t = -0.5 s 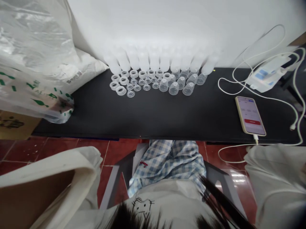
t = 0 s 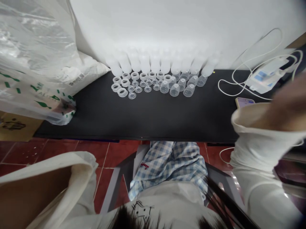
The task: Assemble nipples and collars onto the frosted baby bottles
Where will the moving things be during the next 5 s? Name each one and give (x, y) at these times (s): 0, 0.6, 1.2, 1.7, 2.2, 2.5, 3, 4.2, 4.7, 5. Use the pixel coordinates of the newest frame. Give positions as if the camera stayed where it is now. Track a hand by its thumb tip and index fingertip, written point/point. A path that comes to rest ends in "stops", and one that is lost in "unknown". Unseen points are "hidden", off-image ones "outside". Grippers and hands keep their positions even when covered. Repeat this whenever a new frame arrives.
translucent screw collar: (168, 78) (168, 78) (164, 68) (153, 76) (144, 74) (148, 74) (169, 85) (174, 92) (175, 92) (172, 95)
clear silicone nipple: (156, 87) (156, 87) hidden hidden (156, 87) (167, 79) (177, 88) (175, 93) (175, 93) (172, 97)

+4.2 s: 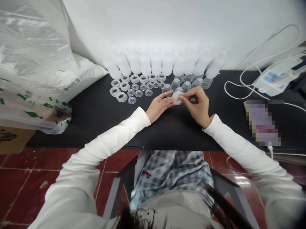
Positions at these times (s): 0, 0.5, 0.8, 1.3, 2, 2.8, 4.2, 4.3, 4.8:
translucent screw collar: (177, 97) (178, 97) (175, 100) (174, 103) (173, 98) stops
clear silicone nipple: (178, 98) (179, 98) (175, 102) (173, 105) (173, 101) stops
left hand: (174, 97)/(175, 92) (175, 98)/(172, 95) (178, 101)/(171, 98) (177, 101)/(169, 102) (176, 101)/(168, 97) (174, 97)/(168, 95) stops
right hand: (179, 97)/(184, 95) (180, 95)/(181, 95) (175, 101)/(177, 98) (173, 101)/(177, 102) (174, 102)/(176, 96) (175, 98)/(175, 94) (172, 102)/(173, 97) (173, 102)/(174, 96) (173, 100)/(176, 97)

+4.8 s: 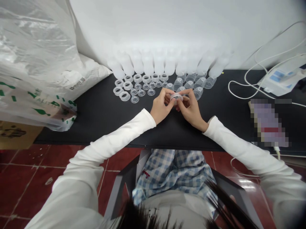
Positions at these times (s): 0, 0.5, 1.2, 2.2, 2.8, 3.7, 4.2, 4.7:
clear silicone nipple: (176, 99) (176, 98) (176, 91) (175, 96) (176, 98) (178, 95) (177, 94) (175, 97)
right hand: (175, 99)/(178, 96) (177, 97)/(177, 96) (175, 100)/(178, 94) (176, 100)/(178, 97) (177, 97)/(178, 96) (175, 102)/(178, 96) (181, 99)/(182, 89) (176, 103)/(177, 97)

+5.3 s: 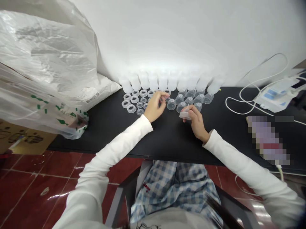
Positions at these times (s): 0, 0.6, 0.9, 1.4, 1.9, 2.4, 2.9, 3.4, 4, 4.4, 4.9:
translucent screw collar: (185, 115) (184, 113) (182, 111) (187, 105) (181, 111) (179, 112) (178, 113) (182, 115) stops
clear silicone nipple: (185, 111) (186, 110) (185, 109) (192, 105) (188, 110) (186, 112) (185, 113) (186, 115) (187, 114) stops
frosted baby bottle: (126, 85) (125, 82) (119, 71) (175, 110) (173, 114) (170, 114) (169, 114) (173, 116) stops
left hand: (162, 100)/(166, 95) (131, 82)/(122, 74) (131, 72)/(111, 62) (181, 117)/(175, 103) (179, 124)/(173, 108) (178, 120)/(175, 109) (175, 124)/(175, 107) (177, 123)/(179, 109) (178, 121)/(177, 106) (178, 123)/(177, 103) (180, 121)/(181, 106)
right hand: (188, 109)/(184, 113) (187, 109)/(185, 112) (186, 110)/(185, 108) (189, 108)/(189, 102) (186, 119)/(184, 109) (185, 116)/(180, 111) (184, 117)/(180, 112) (184, 109)/(189, 118) (178, 113)/(183, 113) (179, 121)/(179, 108) (178, 118)/(182, 111)

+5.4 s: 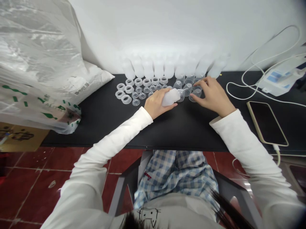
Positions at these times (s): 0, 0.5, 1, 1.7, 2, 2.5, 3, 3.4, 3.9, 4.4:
translucent screw collar: (179, 94) (179, 95) (178, 97) (180, 101) (179, 101) (178, 99) (179, 101) (178, 103) (181, 104) (178, 104)
clear silicone nipple: (185, 92) (186, 92) (185, 95) (187, 98) (185, 99) (184, 95) (184, 96) (185, 98) hidden hidden
frosted baby bottle: (169, 98) (169, 99) (169, 100) (171, 105) (170, 105) (170, 105) (166, 115) (165, 117) (175, 107) (173, 107)
clear dome bottle cap: (196, 95) (200, 84) (187, 95) (186, 99) (185, 99) (183, 96) (184, 97) (184, 98) (186, 101) hidden
left hand: (175, 103)/(169, 90) (174, 104)/(170, 91) (175, 106)/(171, 89) (177, 112)/(178, 95) (177, 112)/(179, 93) (179, 110)/(172, 99) (183, 112)/(174, 104) (182, 110)/(180, 110) (177, 112)/(178, 101) (176, 113)/(176, 103)
right hand: (190, 95)/(193, 87) (205, 83)/(206, 76) (187, 100)/(187, 89) (186, 106)/(185, 92) (183, 105)/(180, 93) (181, 101)/(176, 89) (185, 102)/(180, 90) (185, 106)/(179, 93) (183, 96)/(182, 100) (179, 97)/(180, 103)

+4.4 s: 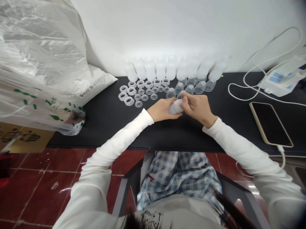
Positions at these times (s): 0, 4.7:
translucent screw collar: (181, 105) (116, 67)
frosted baby bottle: (175, 108) (121, 77)

